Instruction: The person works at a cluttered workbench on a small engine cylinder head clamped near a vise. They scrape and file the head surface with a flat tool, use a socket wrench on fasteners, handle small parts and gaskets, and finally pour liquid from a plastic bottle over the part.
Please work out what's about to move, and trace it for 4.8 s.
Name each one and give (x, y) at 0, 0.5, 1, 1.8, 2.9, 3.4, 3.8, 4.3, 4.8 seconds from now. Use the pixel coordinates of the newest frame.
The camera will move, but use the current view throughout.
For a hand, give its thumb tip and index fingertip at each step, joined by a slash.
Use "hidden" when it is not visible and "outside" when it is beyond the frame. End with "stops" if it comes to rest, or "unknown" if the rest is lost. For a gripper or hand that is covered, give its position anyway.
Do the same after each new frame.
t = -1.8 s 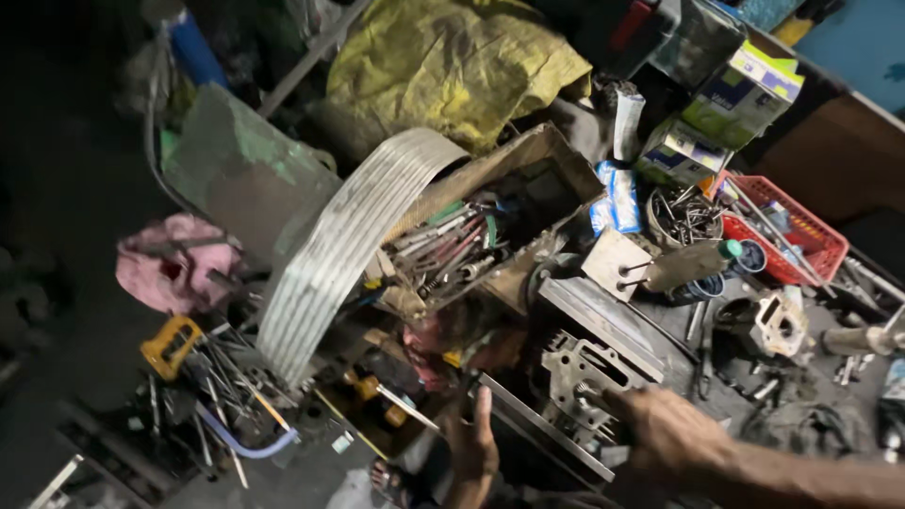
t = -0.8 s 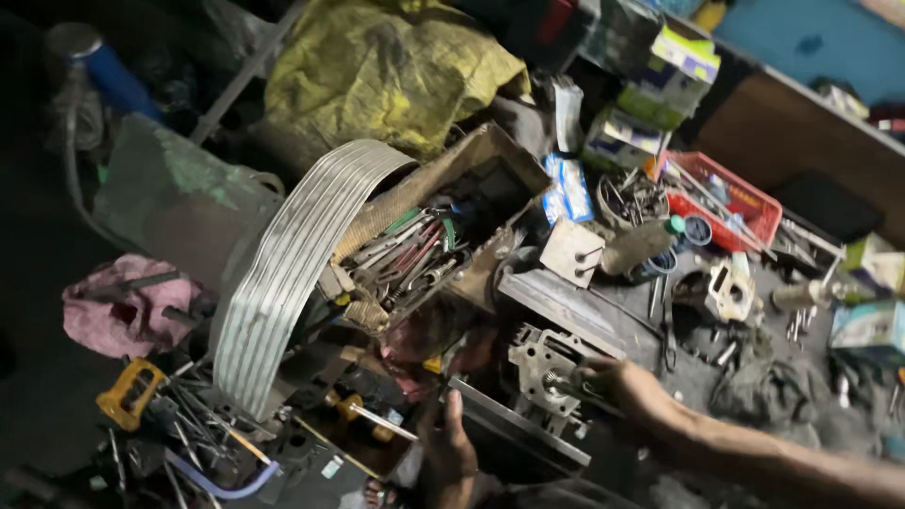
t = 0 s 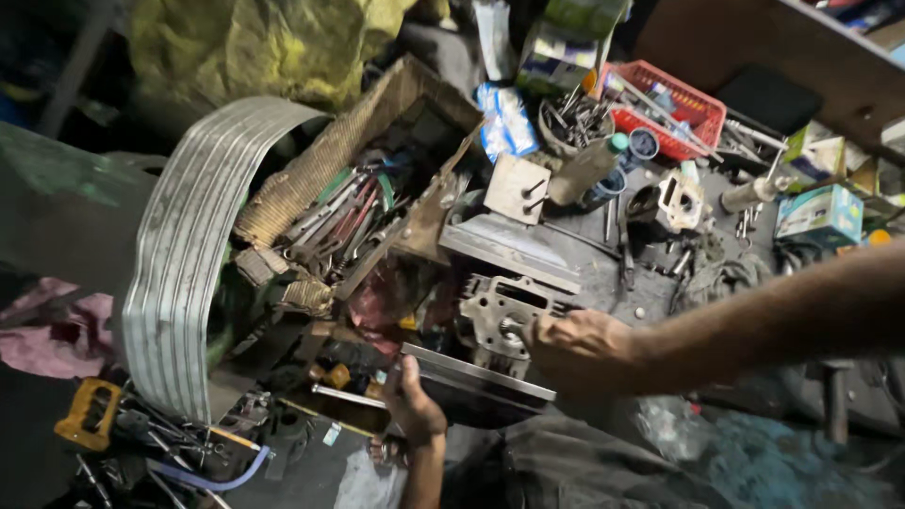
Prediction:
T-handle valve seat cutting tool: (520, 331) (549, 333) (533, 326) (529, 325) (536, 324) (552, 338) (527, 329) (569, 349) (584, 353)
small toothed steel cutter head: (508, 327) (505, 321) (507, 320) (507, 322) (517, 320) (510, 326) (509, 323) (530, 340) (522, 335)
left hand: (406, 359)/(409, 351) (397, 354)/(405, 342) (404, 352)/(413, 350) (405, 353)/(416, 347) (418, 354)/(422, 347) (419, 360)/(426, 356) (404, 356)/(414, 345) (440, 374)/(425, 358) (391, 370)/(401, 365)
right hand: (558, 361)/(543, 330) (583, 304)/(569, 290) (593, 384)/(568, 327) (583, 356)/(533, 324) (576, 343)/(550, 309) (566, 324)/(540, 330) (570, 358)/(523, 312) (553, 349)/(552, 346) (679, 415)/(626, 365)

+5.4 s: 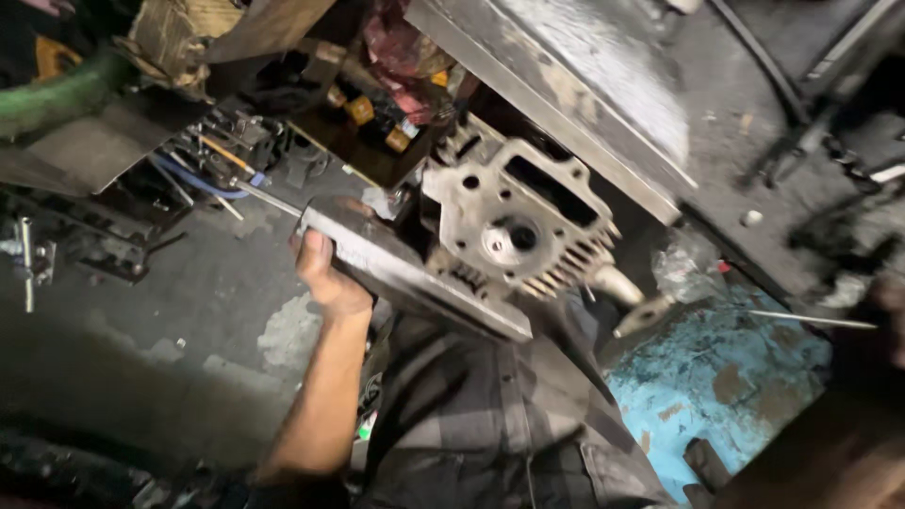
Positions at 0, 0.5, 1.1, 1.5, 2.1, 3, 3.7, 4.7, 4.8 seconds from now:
T-handle valve seat cutting tool: (834, 322) (681, 374) (874, 315) (391, 371) (461, 399) (752, 363) (808, 262) (832, 256) (839, 238)
grey knitted rag: outside outside outside outside outside outside outside (866, 238) (870, 238)
small toothed steel cutter head: hidden hidden outside (342, 319) (475, 363) (791, 349) (868, 257) hidden hidden
left hand: (312, 236)/(353, 209) (301, 296)/(356, 250) (357, 248)/(301, 235) (417, 436)/(463, 366) (457, 419)/(483, 389) (718, 355)/(694, 356) (808, 274)/(793, 264) (882, 280)/outside (894, 266)/outside
right hand: (896, 310)/(890, 276) (780, 260)/(779, 247) (790, 322)/(837, 299) (424, 421)/(436, 380) (479, 424)/(494, 423) (811, 390)/(816, 365) (846, 269)/outside (796, 252)/(818, 235) (802, 237)/(837, 220)

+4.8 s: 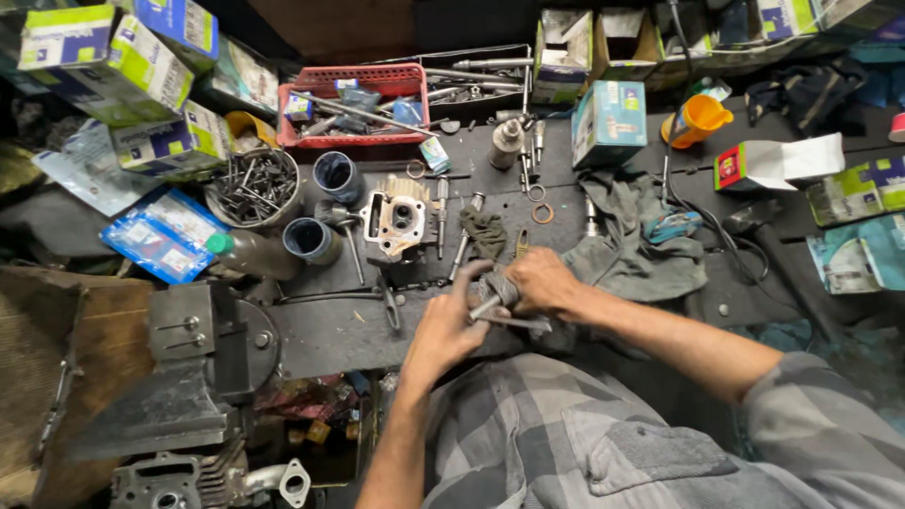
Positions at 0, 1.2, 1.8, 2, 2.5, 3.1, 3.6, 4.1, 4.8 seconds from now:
T-handle valve seat cutting tool: (486, 307) (488, 262) (444, 334) (441, 342) (429, 351) (428, 361) (425, 360) (426, 351) (402, 370)
grey knitted rag: (506, 290) (519, 258) (508, 229) stops
small toothed steel cutter head: hidden hidden (479, 328) (476, 339) (466, 349) (470, 355) (466, 354) (469, 346) (501, 162)
left hand: (488, 309)/(481, 266) (488, 265)/(496, 262) (404, 307)/(421, 323) (388, 314)/(410, 330) (365, 323)/(395, 334) (361, 337)/(390, 348) (355, 335)/(385, 346) (356, 325)/(385, 339) (338, 348)/(368, 362)
right hand: (504, 310)/(510, 286) (524, 255)/(530, 241) (537, 240)/(546, 185) (491, 309)/(494, 317) (475, 369)/(476, 361) (475, 369)/(482, 365) (471, 363)/(502, 363) (472, 368)/(500, 361) (497, 187)/(511, 171)

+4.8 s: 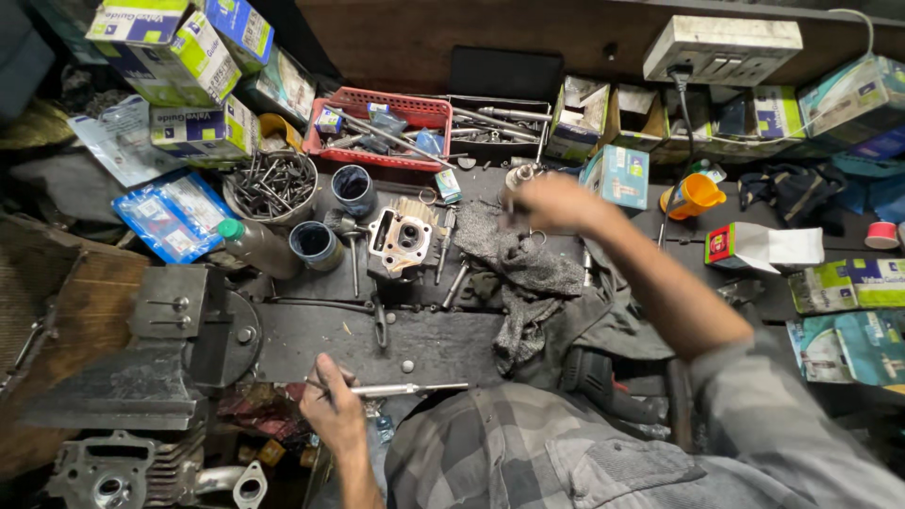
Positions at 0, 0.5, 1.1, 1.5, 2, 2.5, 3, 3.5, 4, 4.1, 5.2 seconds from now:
T-handle valve seat cutting tool: (382, 390) (388, 409) (411, 318) (422, 338) (427, 374) (436, 429) (436, 446) (382, 462) (313, 431) (301, 417) (206, 453)
small toothed steel cutter head: hidden hidden (483, 238) (466, 313) (479, 353) (481, 404) (479, 420) (426, 434) (287, 388) (274, 384) (194, 449)
left hand: (323, 356)/(349, 377) (338, 402)/(366, 396) (420, 327)/(400, 301) (435, 349)/(420, 320) (439, 387)/(424, 357) (451, 446)/(430, 416) (452, 459)/(430, 430) (394, 479)/(376, 451) outside/(336, 503) outside outside
right hand: (504, 228)/(519, 215) (477, 144)/(497, 126) (485, 247)/(477, 225) (482, 327)/(479, 312) (482, 317)/(517, 378) (497, 362)/(494, 397) (478, 377)/(523, 437) (442, 380)/(468, 442) (296, 485)/(298, 390) (288, 472)/(279, 376) (225, 467)/(204, 457)

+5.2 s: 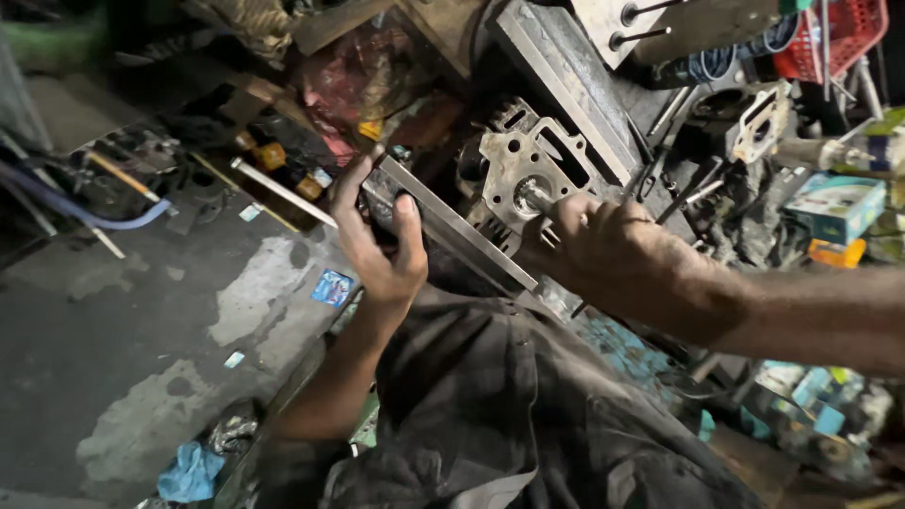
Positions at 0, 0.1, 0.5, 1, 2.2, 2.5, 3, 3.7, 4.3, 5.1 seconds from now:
T-handle valve seat cutting tool: (552, 211) (549, 208) (582, 227) (571, 223) (590, 232) (598, 248) (544, 212) (592, 243) (543, 217) (558, 215)
small toothed steel cutter head: (530, 194) (532, 196) (529, 190) (530, 196) hidden hidden (525, 191) (525, 195) (526, 197) (511, 180)
left hand: (405, 196)/(366, 164) (407, 197)/(365, 165) (405, 187)/(367, 161) (483, 309)/(478, 285) (690, 169)/(701, 98) (592, 203)/(492, 229) (506, 326)/(494, 271) (650, 163)/(557, 165) (493, 328)/(481, 277) (549, 300)/(517, 305)
right hand: (568, 238)/(560, 216) (566, 230)/(556, 219) (610, 220)/(588, 198) (730, 212)/(763, 154) (567, 237)/(560, 194) (696, 255)/(755, 184) (562, 286)/(553, 244) (726, 234)/(767, 168) (576, 263)/(559, 238) (683, 238)/(710, 196)

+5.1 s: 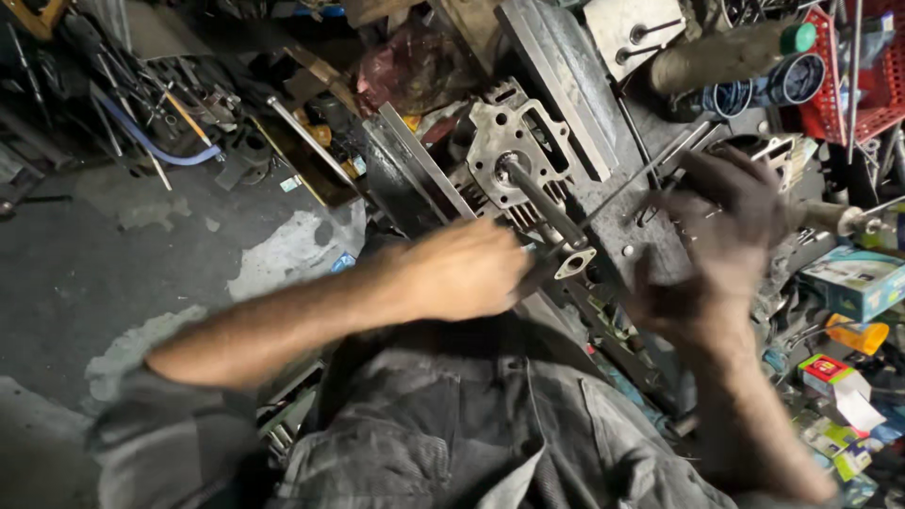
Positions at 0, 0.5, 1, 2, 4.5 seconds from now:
T-handle valve seat cutting tool: (546, 206) (541, 204) (565, 213) (566, 226) (614, 313)
small toothed steel cutter head: (508, 167) (523, 183) (523, 172) hidden hidden
left hand: (522, 282)/(494, 285) (491, 286)/(495, 252) (714, 131)/(707, 95) (696, 205)/(727, 160) (336, 139)/(286, 75)
right hand: (645, 235)/(670, 193) (549, 261)/(536, 236) (603, 253)/(602, 225) (564, 238)/(559, 199) (647, 289)/(656, 290)

